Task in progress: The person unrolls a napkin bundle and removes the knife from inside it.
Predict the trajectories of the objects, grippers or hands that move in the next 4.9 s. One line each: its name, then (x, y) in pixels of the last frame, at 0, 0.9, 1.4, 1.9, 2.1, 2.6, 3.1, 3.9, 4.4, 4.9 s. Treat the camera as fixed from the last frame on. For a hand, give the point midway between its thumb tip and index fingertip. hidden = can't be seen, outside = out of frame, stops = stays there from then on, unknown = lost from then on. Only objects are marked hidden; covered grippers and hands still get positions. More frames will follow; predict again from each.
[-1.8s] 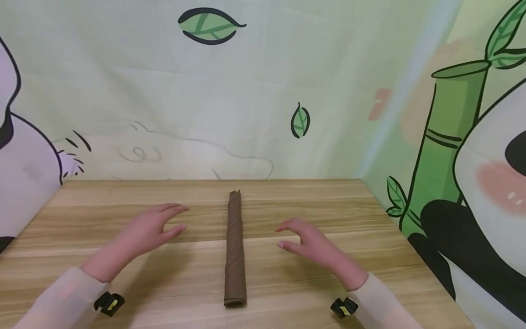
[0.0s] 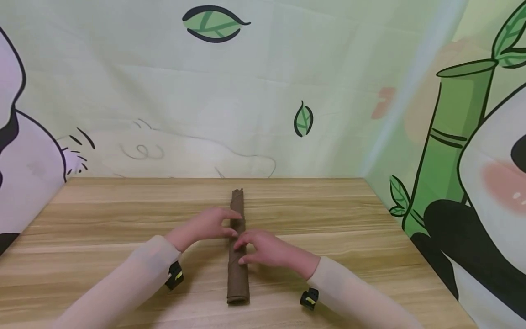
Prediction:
right hand: (237, 249) (240, 248) (244, 247) (248, 246) (243, 249) (245, 251) (250, 247) (266, 262) (274, 271) (277, 275)

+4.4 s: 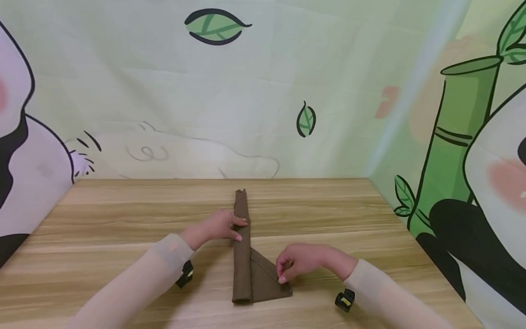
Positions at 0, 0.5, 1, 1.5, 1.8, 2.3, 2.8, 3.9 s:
left hand: (243, 227) (242, 224) (237, 235) (248, 281) (250, 287) (253, 287) (238, 282) (251, 286)
right hand: (277, 272) (280, 275) (270, 258) (258, 260) (257, 265) (265, 264) (275, 262) (260, 260)

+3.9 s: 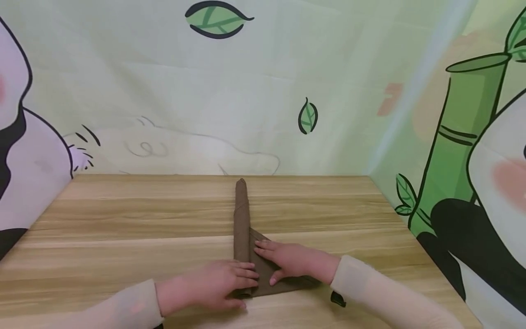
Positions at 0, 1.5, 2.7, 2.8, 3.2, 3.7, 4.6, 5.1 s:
brown cloth napkin: (248, 249) (249, 254) (257, 252) (257, 251) (257, 251) (257, 250) (258, 251) (264, 251)
left hand: (250, 284) (237, 280) (238, 278) (236, 278) (229, 279) (237, 275) (242, 282) (240, 281)
right hand: (260, 258) (262, 251) (270, 254) (272, 254) (274, 254) (266, 246) (264, 253) (272, 253)

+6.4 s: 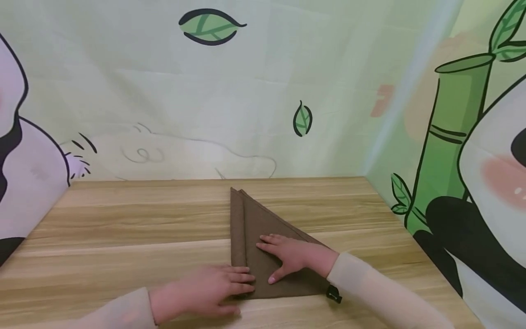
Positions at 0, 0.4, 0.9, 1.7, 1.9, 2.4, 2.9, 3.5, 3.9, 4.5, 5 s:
brown cloth napkin: (263, 253) (264, 253) (267, 252) (269, 251) (268, 251) (268, 253) (269, 253) stops
left hand: (246, 288) (242, 288) (239, 285) (232, 281) (236, 280) (244, 286) (235, 282) (231, 282) (233, 279) (242, 283) (236, 283)
right hand: (261, 253) (262, 254) (267, 253) (275, 252) (271, 250) (259, 252) (263, 253) (270, 253) (271, 245) (255, 249) (256, 251)

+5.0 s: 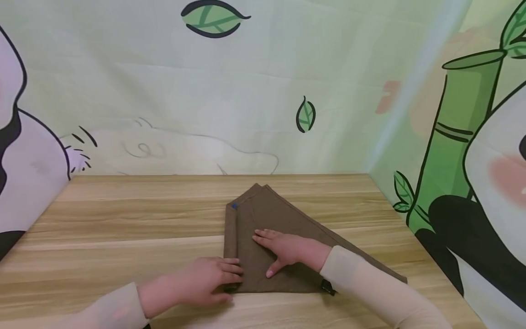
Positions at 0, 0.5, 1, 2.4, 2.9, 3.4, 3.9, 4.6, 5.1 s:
iridescent purple knife: (234, 207) (227, 208) (224, 211) (221, 212) (212, 217) (211, 219) (211, 218) (209, 218) (202, 223)
left hand: (237, 279) (228, 276) (222, 276) (223, 282) (207, 280) (217, 273) (219, 275) (211, 273) (199, 271)
right hand: (258, 248) (260, 247) (261, 247) (253, 248) (254, 248) (246, 246) (235, 248) stops

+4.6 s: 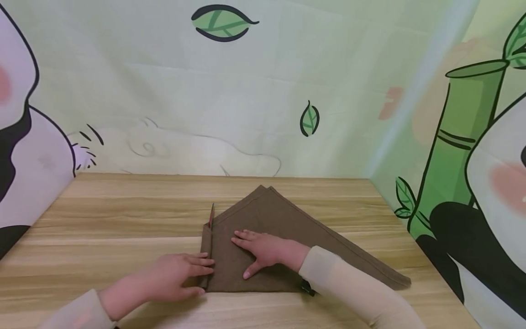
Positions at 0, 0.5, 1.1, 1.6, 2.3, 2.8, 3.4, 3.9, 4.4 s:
iridescent purple knife: (212, 218) (205, 223) (205, 225) (205, 224) (199, 226) (190, 229) (189, 230) (186, 230) (183, 232)
left hand: (213, 272) (201, 271) (208, 273) (210, 274) (199, 269) (190, 267) (199, 270) (193, 272) (189, 271)
right hand: (237, 249) (237, 249) (230, 247) (224, 251) unknown

